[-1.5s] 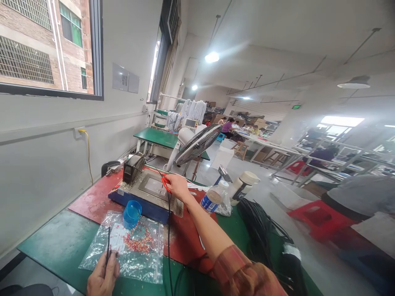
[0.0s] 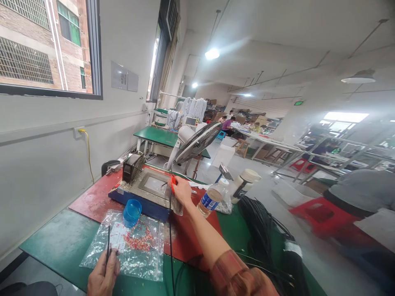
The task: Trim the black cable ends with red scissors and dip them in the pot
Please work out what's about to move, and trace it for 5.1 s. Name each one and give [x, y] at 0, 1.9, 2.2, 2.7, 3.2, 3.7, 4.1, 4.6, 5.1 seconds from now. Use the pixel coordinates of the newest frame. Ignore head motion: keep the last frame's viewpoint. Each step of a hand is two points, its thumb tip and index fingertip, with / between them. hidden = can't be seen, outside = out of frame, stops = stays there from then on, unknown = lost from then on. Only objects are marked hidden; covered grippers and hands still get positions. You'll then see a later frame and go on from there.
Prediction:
red-handled scissors: [173, 182] [156, 221] [148, 217] [160, 225] [264, 269] [150, 291] [159, 291] outside outside
black cable: [171, 243] [147, 275] [141, 270] [151, 277] [207, 257] stops
black cable: [116, 258] hidden hidden hidden [115, 295] outside outside [135, 283] [138, 278]
black cable: [108, 246] hidden hidden hidden [100, 291] [117, 294] [117, 295] [115, 284] [121, 277]
right hand: [170, 180]/[172, 185] [149, 216]/[147, 215] [144, 213]/[143, 216] [153, 219]/[152, 217] [254, 256]/[255, 260] outside/[131, 294] [143, 286]/[144, 294] outside outside

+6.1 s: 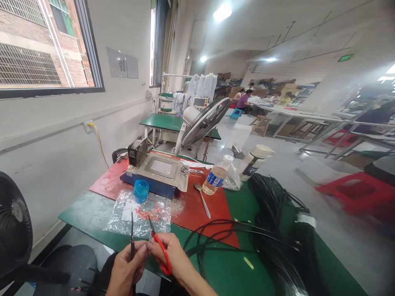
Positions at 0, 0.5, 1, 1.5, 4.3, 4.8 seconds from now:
red-handled scissors: [160, 248] [159, 248] [160, 247] [158, 250] hidden [160, 190]
black cable: [146, 246] [147, 250] [146, 247] [145, 246] hidden [162, 228]
black cable: [132, 239] [134, 241] [133, 240] [132, 240] hidden [108, 224]
left hand: [147, 244]/[149, 248] [144, 244]/[146, 260] [144, 242]/[147, 252] [144, 242]/[147, 247] unknown

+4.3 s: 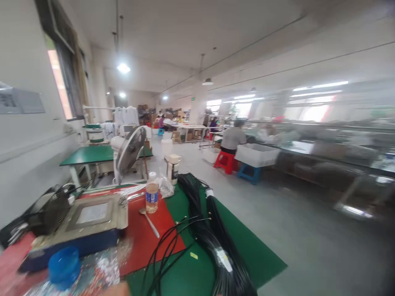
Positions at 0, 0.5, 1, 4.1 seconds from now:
red-handled scissors: hidden [87, 253] [79, 256] [104, 211]
black cable: hidden outside outside [117, 263]

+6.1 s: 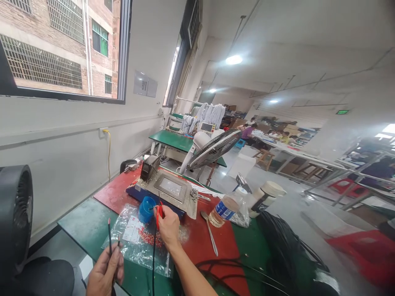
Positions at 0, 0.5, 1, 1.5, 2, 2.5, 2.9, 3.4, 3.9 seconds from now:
red-handled scissors: [159, 215] [187, 225] [269, 286] [167, 293] [168, 287] [169, 282] [173, 268] [171, 275] [172, 275]
black cable: [154, 259] [172, 273] [219, 263] stops
black cable: [118, 247] [120, 260] [140, 264] [144, 264] [148, 259] [150, 256] [156, 268] [154, 273] [155, 272]
black cable: [110, 243] [104, 260] [128, 261] [132, 260] [138, 256] [141, 250] [148, 257] stops
left hand: [121, 249]/[121, 245] [121, 265]/[123, 256] [141, 261]/[141, 256] [146, 263]/[146, 259] [151, 258]/[149, 263] [154, 253]/[152, 256] [158, 269]/[155, 269] [154, 268]/[153, 275] [156, 268]/[155, 272]
right hand: [157, 207]/[156, 212] [181, 219]/[179, 215] [260, 281]/[259, 283] outside [157, 282]/[176, 290] [158, 279]/[178, 288] [162, 253]/[160, 274] [165, 254]/[158, 281] [164, 257]/[160, 281]

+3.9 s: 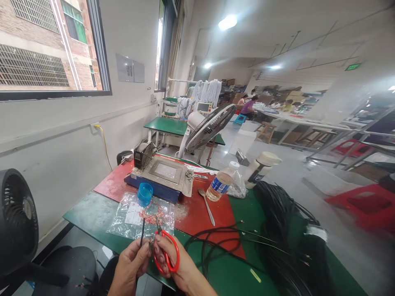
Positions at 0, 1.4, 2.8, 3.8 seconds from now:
left hand: [150, 243]/[152, 247] [148, 242]/[149, 244] [153, 245]/[153, 259] [151, 244]/[151, 261]
right hand: [157, 234]/[157, 253] [167, 249]/[168, 255] [154, 237]/[157, 253] [154, 243]/[157, 256]

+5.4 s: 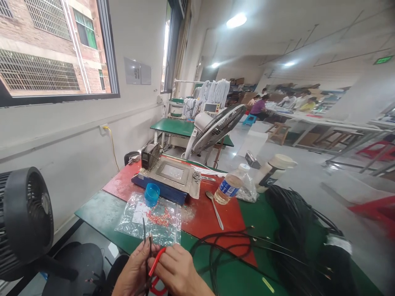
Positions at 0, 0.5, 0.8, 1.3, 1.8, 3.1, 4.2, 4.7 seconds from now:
red-handled scissors: [157, 267] [157, 270] [156, 265] [177, 196] [161, 188] [183, 164] [179, 165] [179, 166]
black cable: [151, 247] [152, 245] [152, 244] [177, 243] [166, 230] [191, 215] [186, 214] [186, 214]
black cable: [145, 237] [144, 236] [145, 236] [132, 226] [140, 218] [145, 217] stops
left hand: [152, 242]/[155, 244] [153, 244]/[153, 238] [154, 240]/[155, 236] [132, 229]/[137, 225] [140, 225]/[142, 222] [144, 226]/[144, 224] stops
right hand: [156, 268]/[151, 264] [157, 274]/[154, 270] [157, 272]/[152, 266] [167, 189]/[167, 190] [158, 185]/[157, 189] [180, 163]/[181, 166] [178, 165]/[180, 169] [178, 166]/[180, 170]

